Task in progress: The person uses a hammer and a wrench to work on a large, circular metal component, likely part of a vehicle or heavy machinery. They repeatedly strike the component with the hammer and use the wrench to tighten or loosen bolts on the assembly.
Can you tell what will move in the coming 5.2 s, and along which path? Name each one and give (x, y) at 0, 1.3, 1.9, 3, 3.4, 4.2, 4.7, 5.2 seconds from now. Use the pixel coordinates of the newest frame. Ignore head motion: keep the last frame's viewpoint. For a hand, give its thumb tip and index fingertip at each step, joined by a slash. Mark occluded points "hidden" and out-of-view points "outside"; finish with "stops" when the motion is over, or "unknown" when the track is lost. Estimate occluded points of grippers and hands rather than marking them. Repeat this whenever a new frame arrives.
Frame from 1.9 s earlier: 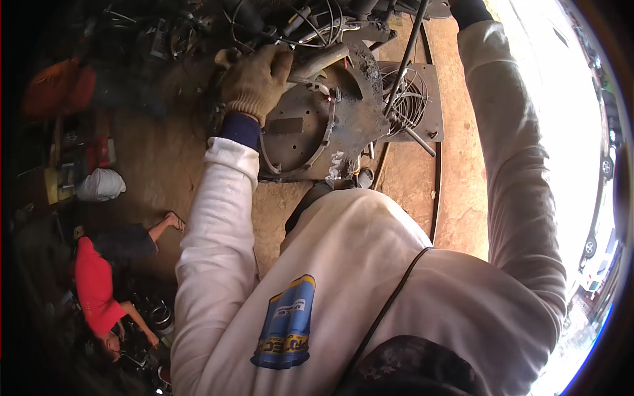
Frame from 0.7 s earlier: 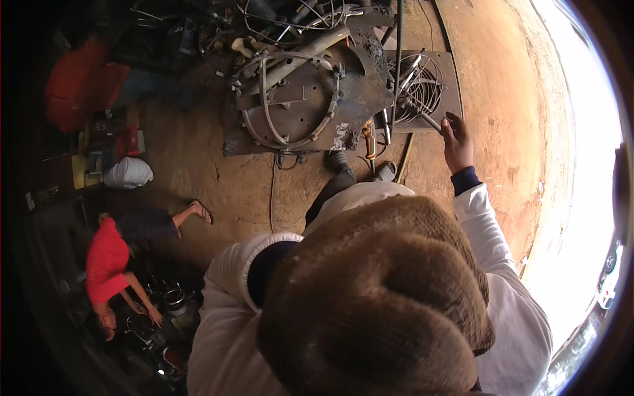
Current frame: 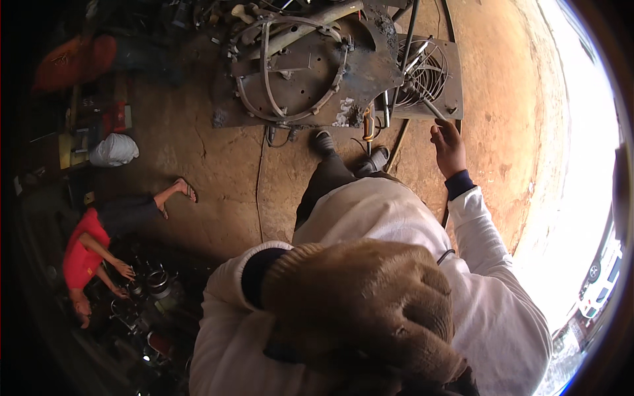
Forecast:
left hand: (390, 387)/(449, 369) (248, 136)/(255, 126) (280, 141)/(292, 122) (220, 70)/(225, 63) (212, 56)/(222, 48) (208, 62)/(217, 54) (213, 63)/(221, 55) (225, 64)/(232, 58)
right hand: (431, 129)/(432, 122) (335, 158)/(340, 155) (353, 161)/(359, 155) (354, 127)/(358, 124) (358, 128)/(362, 124) (363, 129)/(367, 125) (361, 131)/(366, 128) (356, 132)/(361, 130)

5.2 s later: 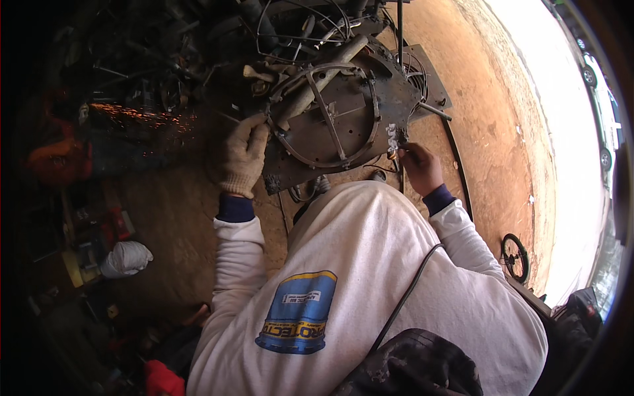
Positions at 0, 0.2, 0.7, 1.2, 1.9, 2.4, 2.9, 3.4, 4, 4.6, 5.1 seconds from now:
left hand: (264, 126)/(266, 119) (270, 127)/(271, 119) (299, 129)/(292, 112) (257, 116)/(250, 104) (236, 132)/(234, 122) (253, 134)/(254, 124) (271, 137)/(271, 125) (283, 139)/(286, 125) (302, 193)/(298, 184) (306, 201)/(303, 192) (312, 224)/(304, 221)
right hand: (401, 152)/(401, 149) (395, 154)/(396, 150) (388, 155)/(389, 152) (391, 155)/(392, 151) (391, 155)/(391, 150) (392, 160)/(393, 156) (391, 164)/(391, 160) (389, 182)/(391, 178) (410, 207)/(410, 202) (407, 214)/(408, 208) (405, 212)/(406, 206)

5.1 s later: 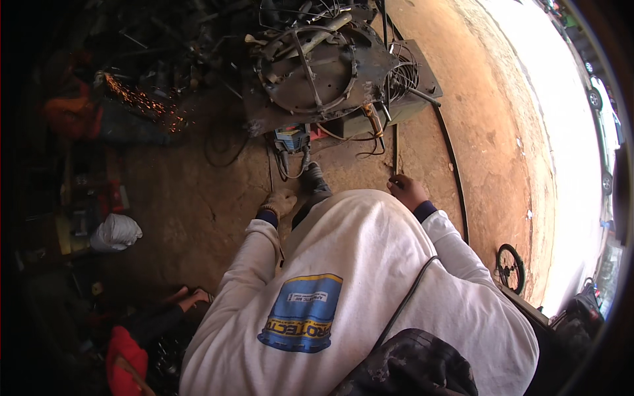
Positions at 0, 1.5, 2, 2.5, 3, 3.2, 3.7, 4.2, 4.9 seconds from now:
left hand: (294, 195)/(288, 193) (291, 211)/(291, 210) (290, 211)/(290, 210) (290, 208)/(289, 209) (296, 186)/(293, 184) (290, 150)/(294, 151) (255, 50)/(258, 46) (281, 28)/(286, 31) (279, 33)/(298, 33)
right hand: (388, 184)/(390, 182) (387, 187)/(390, 185) (388, 186)/(392, 184) (387, 187)/(390, 185) (382, 185)/(385, 182) (377, 177)/(381, 176) (375, 163)/(380, 163) (376, 166)/(381, 167) (397, 165)/(400, 166)

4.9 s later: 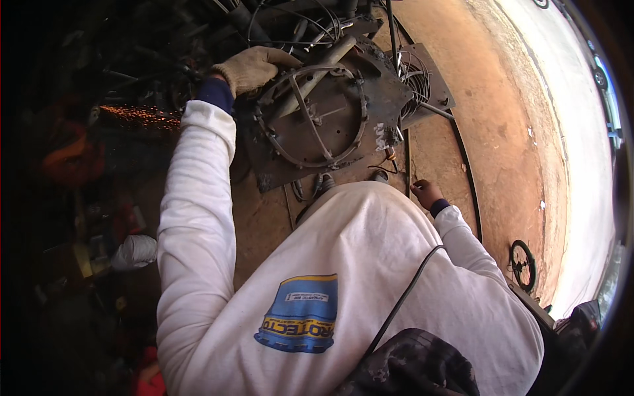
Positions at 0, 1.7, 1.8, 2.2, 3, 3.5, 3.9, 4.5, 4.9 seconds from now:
curved metal wire frame: (291, 26) (302, 20) (305, 19) (317, 35) (320, 109) (317, 110) (307, 114) stops
left hand: (273, 73)/(295, 68) (285, 37)/(310, 11) (286, 36)/(311, 10) (272, 44)/(317, 8) (298, 130)/(318, 129) (290, 131)/(320, 121) (249, 141)/(241, 126) (287, 130)/(288, 141) (287, 135)/(287, 144)
right hand: (410, 187)/(412, 185) (406, 195)/(409, 196) (406, 198)/(409, 199) (408, 189)/(412, 188) (402, 188)/(406, 188) (401, 183)/(406, 182) (401, 166)/(405, 168) (347, 146)/(358, 140) (351, 144)/(358, 142)

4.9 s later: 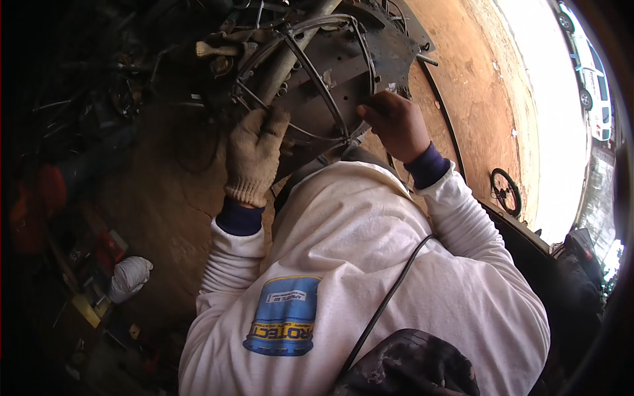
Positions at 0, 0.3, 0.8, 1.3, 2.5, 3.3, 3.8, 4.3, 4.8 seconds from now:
knit work glove with yellow cuff trim: (218, 52) (218, 52) (218, 52) (218, 52) (218, 52) (218, 52) (220, 50) outside (249, 8)
left hand: (288, 115)/(286, 125) (301, 124)/(290, 123) (300, 124)/(290, 124) (299, 125)/(290, 130) (285, 131)/(279, 121) (269, 169)/(253, 160) (266, 188)/(250, 176) (256, 184)/(240, 175) (297, 22)/outside
right hand: (361, 111)/(366, 106) (362, 107)/(367, 110) (360, 109)/(365, 113) (360, 108)/(364, 109) (361, 102)/(368, 108) (270, 13)/(269, 7) (246, 57)/(232, 50) outside outside

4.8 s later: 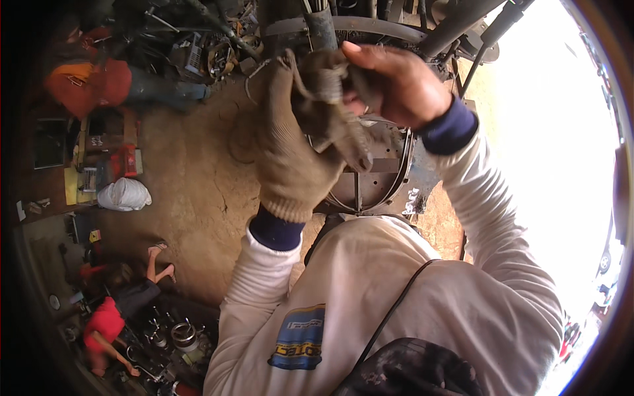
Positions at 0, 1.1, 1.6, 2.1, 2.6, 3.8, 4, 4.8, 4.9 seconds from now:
knit work glove with yellow cuff trim: (332, 104) (427, 242) (452, 251) (492, 251) (490, 256) (262, 124) (293, 64) hidden hidden
left hand: (356, 124)/(312, 73) (421, 234)/(419, 226) (449, 243)/(449, 240) (468, 275)/(463, 267) (479, 291)/(478, 285) (240, 115)/(236, 94) (287, 55)/(274, 39) (289, 104)/(294, 89) (287, 117)/(289, 103)
right hand: (357, 55)/(331, 58) (432, 249)/(440, 246) (450, 259)/(451, 252) (496, 243)/(492, 231) (476, 246)/(483, 224) (450, 125)/(443, 106) (408, 96)/(397, 80) (419, 103)/(404, 90) (420, 107)/(404, 90)

